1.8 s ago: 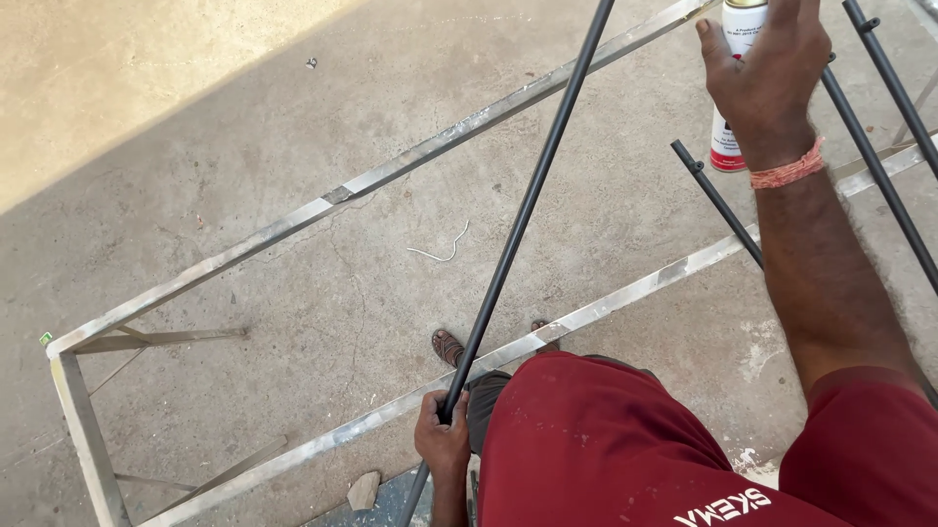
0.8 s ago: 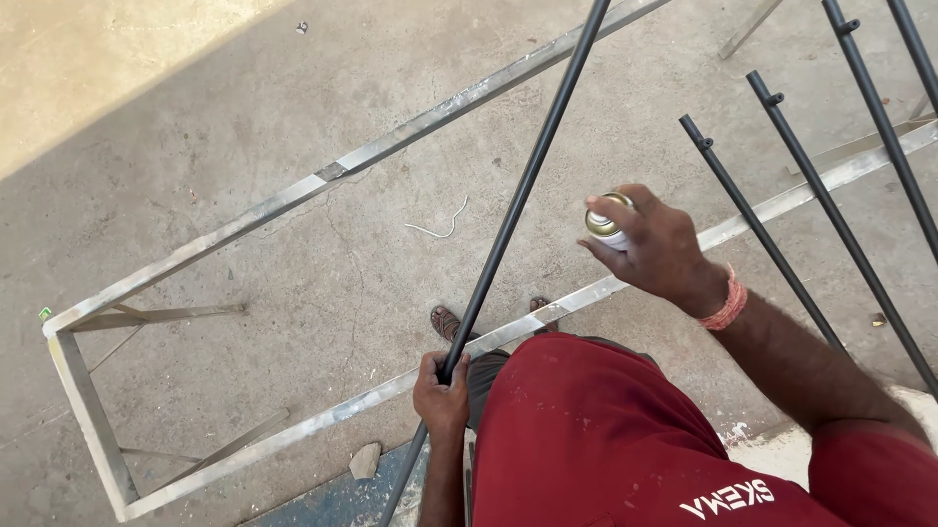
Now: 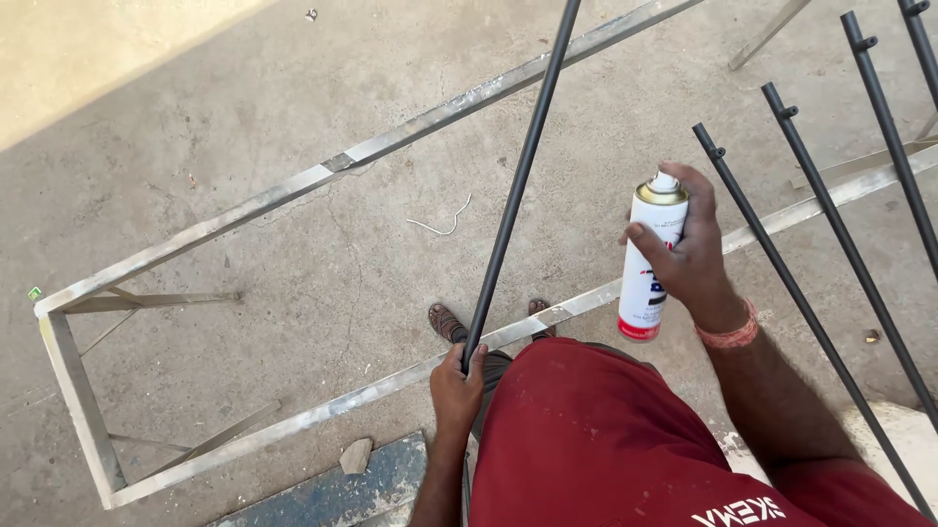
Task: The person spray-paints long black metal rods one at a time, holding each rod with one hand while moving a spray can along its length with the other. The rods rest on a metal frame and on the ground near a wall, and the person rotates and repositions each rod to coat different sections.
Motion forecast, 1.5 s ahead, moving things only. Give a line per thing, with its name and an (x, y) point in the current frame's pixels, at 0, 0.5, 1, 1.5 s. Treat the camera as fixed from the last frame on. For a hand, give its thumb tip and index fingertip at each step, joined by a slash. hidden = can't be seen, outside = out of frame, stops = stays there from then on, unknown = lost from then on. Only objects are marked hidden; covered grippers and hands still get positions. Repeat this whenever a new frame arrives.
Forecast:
white and red spray paint can: (651, 259) (592, 281) (640, 131) (653, 122)
right hand: (631, 227)/(664, 168) (548, 303)/(528, 272) (602, 139)/(619, 94) (620, 130)/(640, 83)

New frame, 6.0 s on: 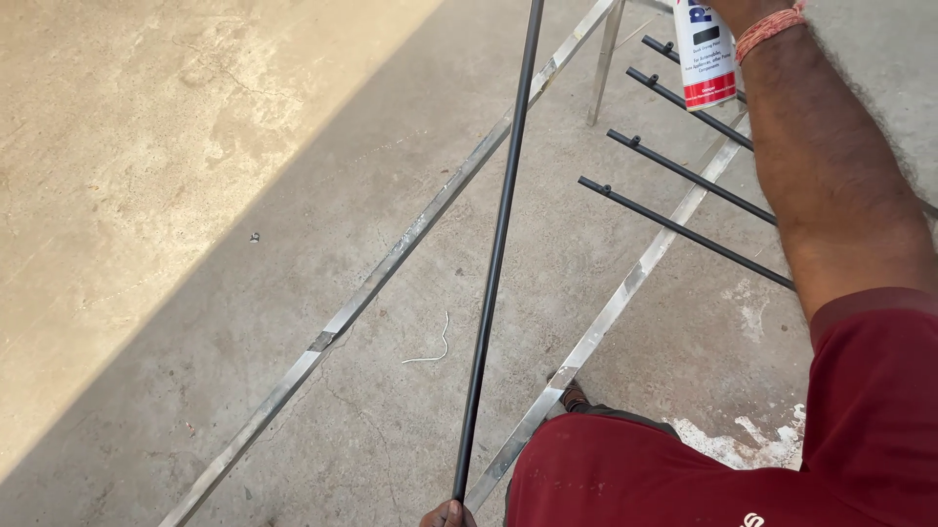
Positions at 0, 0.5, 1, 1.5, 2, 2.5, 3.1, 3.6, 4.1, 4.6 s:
white and red spray paint can: hidden hidden (606, 314) (668, 270) (680, 353) (758, 255) (778, 173) (699, 213) (803, 199) (765, 296)
long black metal rod: hidden hidden (510, 340) (527, 337) (511, 299) (526, 296) (544, 281) (545, 284) (556, 254) (551, 231)

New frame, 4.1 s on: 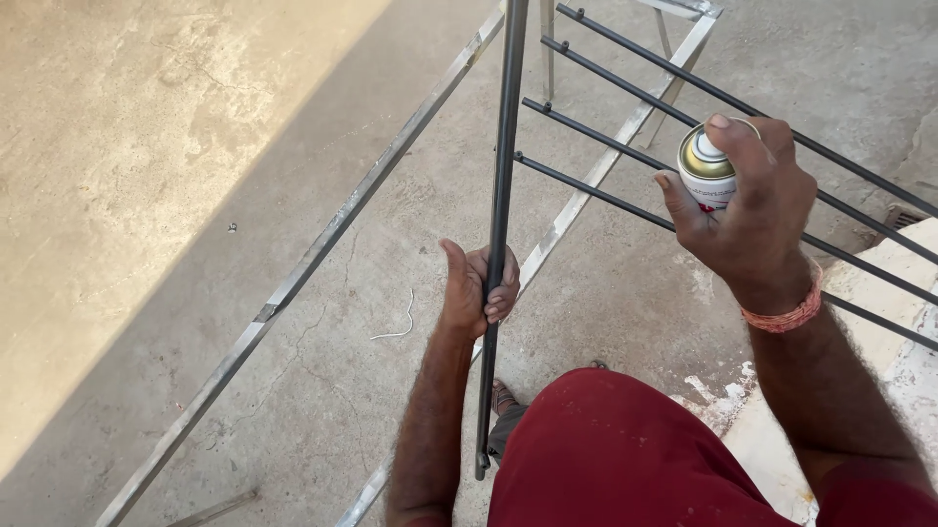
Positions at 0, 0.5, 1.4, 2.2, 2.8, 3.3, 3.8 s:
white and red spray paint can: (714, 173) (693, 266) (694, 427) (796, 508) (836, 481) (822, 437) (812, 434)
long black metal rod: (498, 234) (490, 211) (541, 234) (621, 341) (654, 362) (663, 348) (660, 351)
left hand: (436, 242)/(505, 281) (447, 219)/(502, 252) (595, 261)/(586, 258) (654, 361)/(650, 353) (674, 380)/(671, 374) (679, 368)/(676, 366) (678, 369)/(674, 365)
right hand: (658, 170)/(715, 127) (641, 274)/(684, 232) (671, 395)/(735, 374) (777, 469)/(830, 453) (813, 438)/(845, 423) (804, 401)/(828, 395) (793, 399)/(816, 394)

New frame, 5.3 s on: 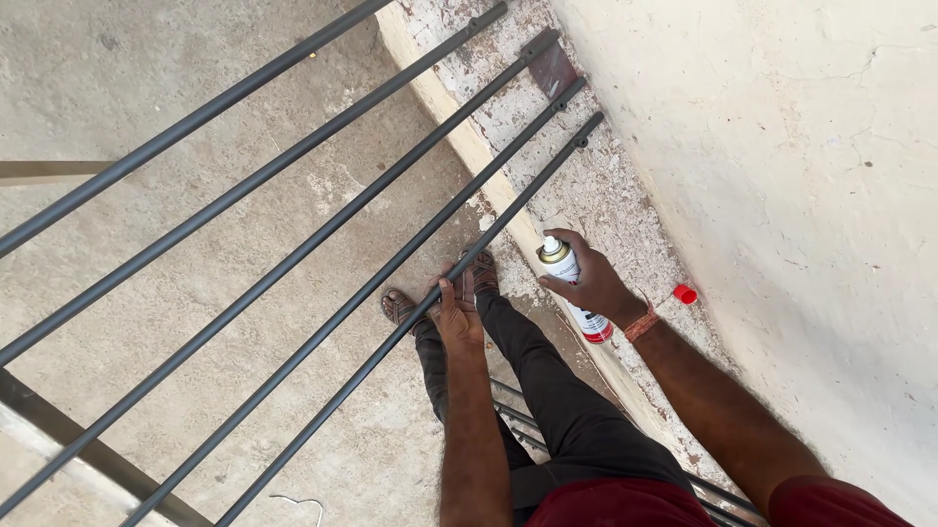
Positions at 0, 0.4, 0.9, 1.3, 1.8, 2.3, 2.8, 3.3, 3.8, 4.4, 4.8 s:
white and red spray paint can: (576, 290) (568, 306) (571, 318) (578, 328) (593, 346) (581, 342) (578, 334) (578, 342) (582, 346) (581, 377) (546, 409)
long black metal rod: (409, 322) (410, 331) (407, 341) (371, 383) (362, 411) (385, 418) (432, 372) (434, 377) (437, 385) (376, 443) (376, 443)
left hand: (444, 282)/(441, 277) (451, 284)/(447, 279) (453, 280)/(454, 276) (473, 271)/(472, 269) (490, 254)/(486, 250) (474, 285)/(468, 278) (474, 295)/(473, 291) (477, 302)/(474, 298) (480, 304)/(474, 298) (467, 355)/(488, 365) (415, 364)/(432, 359)
right hand: (542, 279)/(550, 232) (532, 306)/(534, 255) (535, 322)/(532, 270) (548, 327)/(542, 277) (565, 337)/(560, 291) (551, 350)/(537, 301) (547, 349)/(536, 294) (548, 354)/(538, 299) (550, 360)/(540, 305) (536, 386)/(502, 329) (521, 390)/(427, 312)

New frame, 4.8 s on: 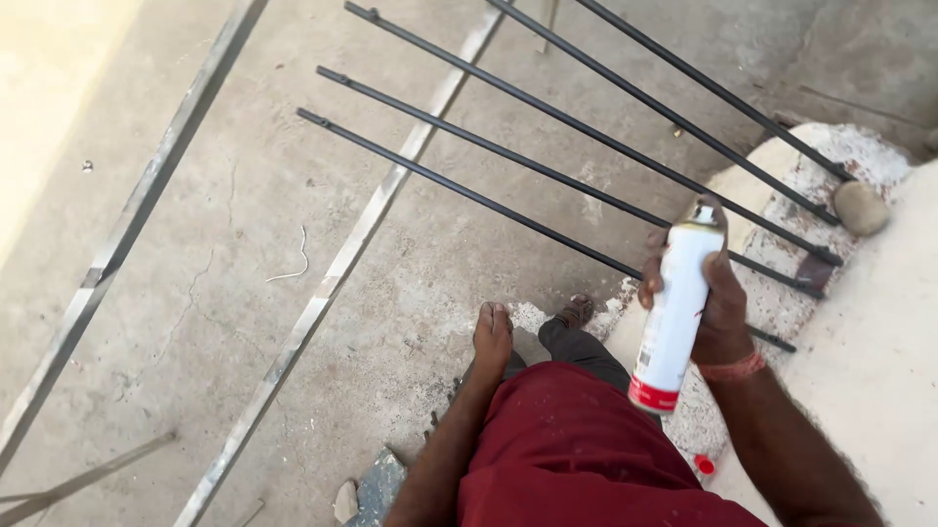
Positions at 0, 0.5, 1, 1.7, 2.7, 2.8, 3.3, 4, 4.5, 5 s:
white and red spray paint can: (676, 310) (557, 199) (446, 370) (427, 245) (489, 283) (500, 278) (472, 317) (467, 326) (457, 336) (409, 284)
long black metal rod: hidden (480, 465) (480, 465) (480, 465) (480, 465) (480, 465) outside outside outside outside
left hand: (497, 303)/(504, 316) (405, 360)/(408, 364) (447, 429)/(454, 432) (499, 438)/(506, 439) outside outside outside/(526, 522) (545, 486)/(546, 497) (523, 494)/(537, 496) (494, 478)/(508, 476)
right hand: (723, 255)/(706, 202) (550, 150)/(514, 120) (364, 288)/(324, 252) (385, 181)/(334, 190) (460, 247)/(461, 266) (464, 251)/(458, 268) (445, 281)/(415, 295) (440, 287)/(426, 304) (415, 307)/(374, 267) (355, 244)/(323, 215)

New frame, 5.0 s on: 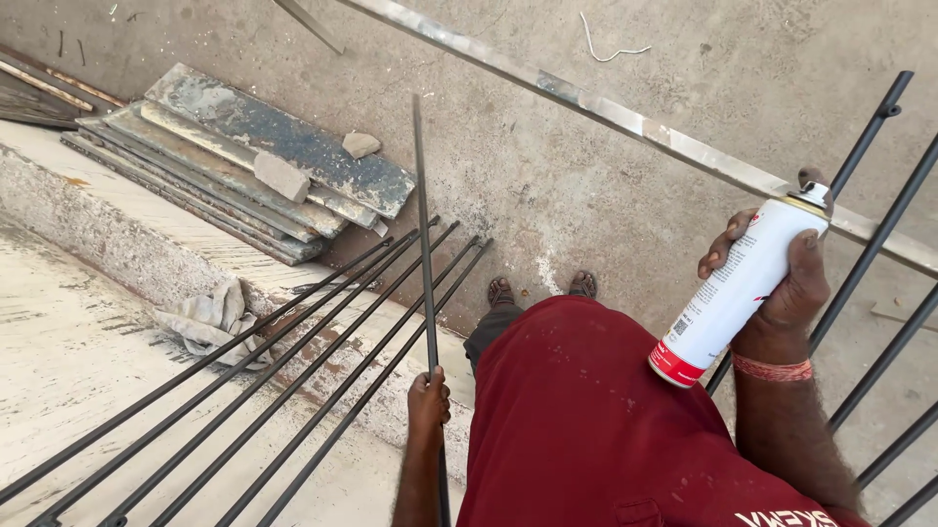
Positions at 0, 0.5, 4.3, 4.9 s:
white and red spray paint can: (737, 288) (744, 212) (562, 75) outside
long black metal rod: (434, 366) (416, 278) outside outside
left hand: (439, 368)/(442, 381) (441, 309)/(453, 324) (542, 111)/(552, 92) (695, 71)/(718, 12)
right hand: (811, 237)/(803, 187) (795, 147)/(790, 103) outside outside

